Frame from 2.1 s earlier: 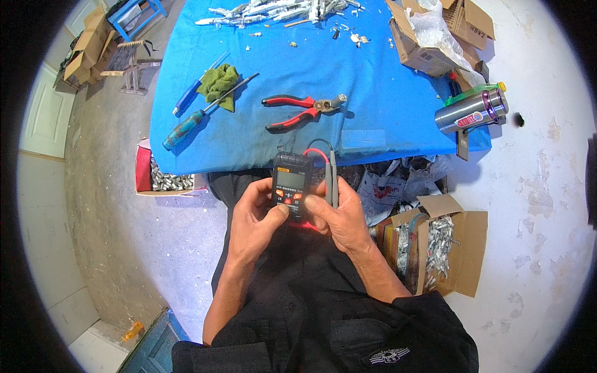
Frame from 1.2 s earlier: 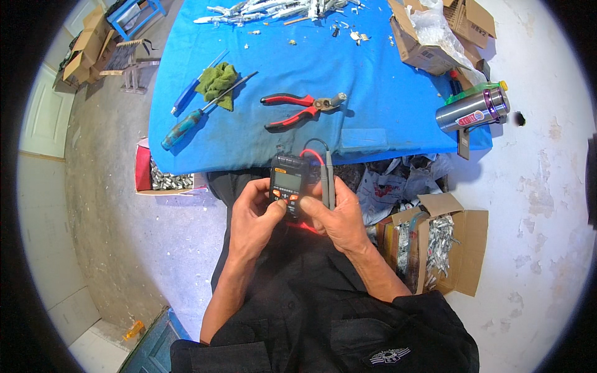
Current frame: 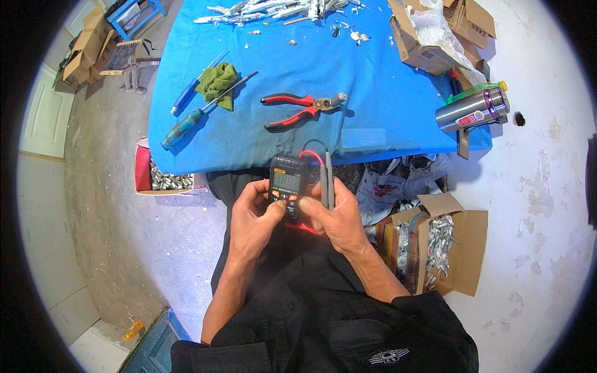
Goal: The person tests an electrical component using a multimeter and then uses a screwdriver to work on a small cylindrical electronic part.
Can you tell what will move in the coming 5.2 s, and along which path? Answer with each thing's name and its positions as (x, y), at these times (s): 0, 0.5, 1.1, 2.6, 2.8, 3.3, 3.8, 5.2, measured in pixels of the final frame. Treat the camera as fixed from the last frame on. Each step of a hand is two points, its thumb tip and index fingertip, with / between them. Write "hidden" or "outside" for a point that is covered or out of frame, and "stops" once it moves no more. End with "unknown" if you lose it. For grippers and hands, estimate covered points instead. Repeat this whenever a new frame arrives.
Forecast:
black digital multimeter: (286, 187) (291, 187) (347, 156) (345, 154) (352, 150) (407, 109) (398, 80) (381, 75)
grey test probe with red lead: (324, 185) (329, 184) (390, 161) (386, 162) (391, 159) (442, 128) (434, 97) (404, 85)
grey test probe with black lead: (330, 183) (335, 182) (395, 161) (392, 163) (397, 160) (446, 132) (440, 98) (409, 86)
left hand: (282, 202)/(279, 186) (286, 206)/(282, 184) (333, 183)/(330, 153) (334, 177)/(329, 154) (318, 171)/(314, 153) (242, 137)/(240, 133) stops
right hand: (304, 201)/(313, 196) (309, 198)/(318, 193) (370, 172)/(372, 168) (363, 175)/(366, 164) (367, 171)/(372, 161) (416, 128)/(423, 129) (410, 96)/(420, 97) (393, 88)/(399, 91)

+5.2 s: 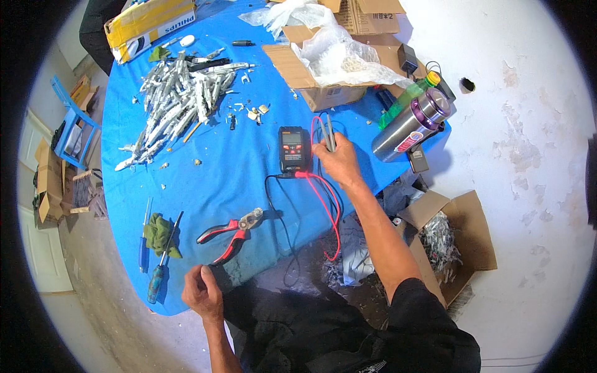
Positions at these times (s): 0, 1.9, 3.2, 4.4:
black digital multimeter: (293, 149) (293, 149) (305, 123) (290, 139)
grey test probe with red lead: (326, 136) (339, 144) stops
grey test probe with black lead: (331, 134) (343, 147) stops
left hand: (203, 268)/(201, 269) (292, 168)/(266, 153) (311, 146)/(277, 109) (301, 157)/(267, 133)
right hand: (314, 148)/(323, 145) (336, 151)/(343, 153) stops

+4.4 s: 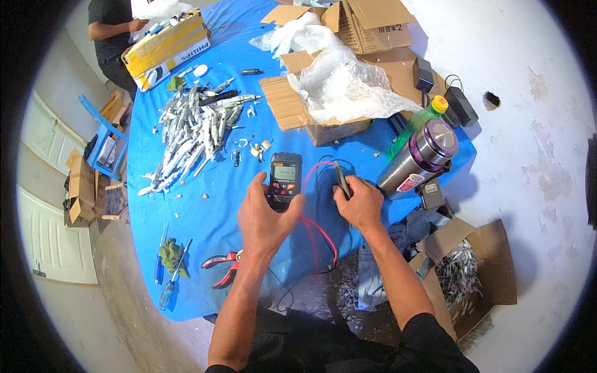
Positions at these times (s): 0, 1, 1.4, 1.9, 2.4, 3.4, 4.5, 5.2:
black digital multimeter: (285, 180) (284, 190) (284, 190) (284, 190) (284, 190) (242, 181) (141, 224) (294, 175)
grey test probe with red lead: (341, 181) (341, 181) (342, 181) (342, 181) (343, 181) (345, 181) (355, 175) (359, 171)
grey test probe with black lead: (346, 183) (346, 183) (346, 183) (346, 183) (347, 184) (349, 181) (357, 172) (362, 167)
left hand: (296, 198)/(262, 174) (291, 213)/(275, 194) (292, 216)/(279, 198) (290, 218)/(278, 200) (261, 225)/(254, 214) (248, 202)/(216, 178) (154, 227)/(138, 227) (181, 300)/(176, 298)
right hand: (339, 187)/(346, 187) (338, 188)/(346, 188) (339, 188)/(346, 189) (339, 187)/(347, 188) (339, 187)/(346, 188) (341, 187)/(348, 189) (351, 183)/(355, 182) (356, 179)/(362, 178)

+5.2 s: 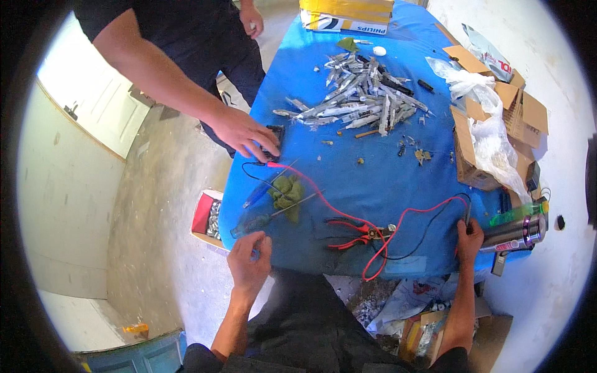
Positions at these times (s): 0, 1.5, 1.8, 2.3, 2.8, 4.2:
grey test probe with red lead: (465, 218) (431, 294) (403, 297) (377, 298) (405, 282) (385, 317)
grey test probe with black lead: (469, 216) (436, 296) (409, 302) (389, 300) (406, 288) (391, 324)
left hand: (265, 239)/(260, 235) (272, 237)/(269, 237) (272, 238)/(270, 237) (284, 254)/(282, 251) (364, 296)/(369, 281) (367, 331)/(376, 313)
right hand: (461, 223)/(463, 224) (444, 282)/(444, 284) (415, 287)/(412, 291) (387, 288)/(384, 292) (392, 281)/(384, 282) (387, 319)/(378, 319)

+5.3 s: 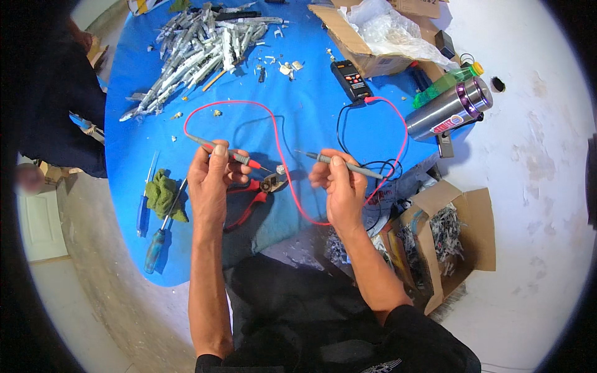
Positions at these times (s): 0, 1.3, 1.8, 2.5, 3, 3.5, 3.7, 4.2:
grey test probe with red lead: (222, 151) (228, 150) (234, 147) stops
grey test probe with black lead: (347, 166) (348, 189) (345, 174) stops
left hand: (221, 145)/(227, 146) (236, 152)/(232, 141) (244, 153)/(240, 140) stops
right hand: (332, 159)/(324, 155) (321, 172)/(322, 154) (330, 169)/(321, 167) (323, 172)/(324, 171) (320, 172)/(322, 172) stops

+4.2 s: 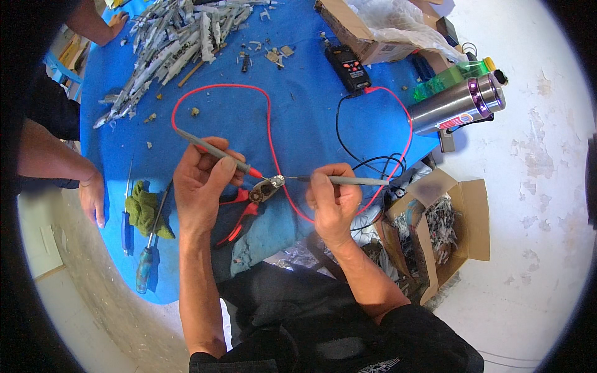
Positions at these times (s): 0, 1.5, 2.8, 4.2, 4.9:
grey test probe with red lead: (217, 153) (219, 154) (372, 228) (545, 227) (386, 93)
grey test probe with black lead: (345, 180) (346, 182) (368, 204) (555, 221) (392, 99)
left hand: (228, 158)/(224, 142) (227, 160)/(220, 146) (334, 230)/(332, 214) (284, 283)/(273, 270) (241, 297)/(235, 289)
right hand: (316, 176)/(317, 176) (310, 179)/(312, 179) (323, 217)/(314, 206) (563, 205)/(561, 176) (378, 93)/(389, 92)

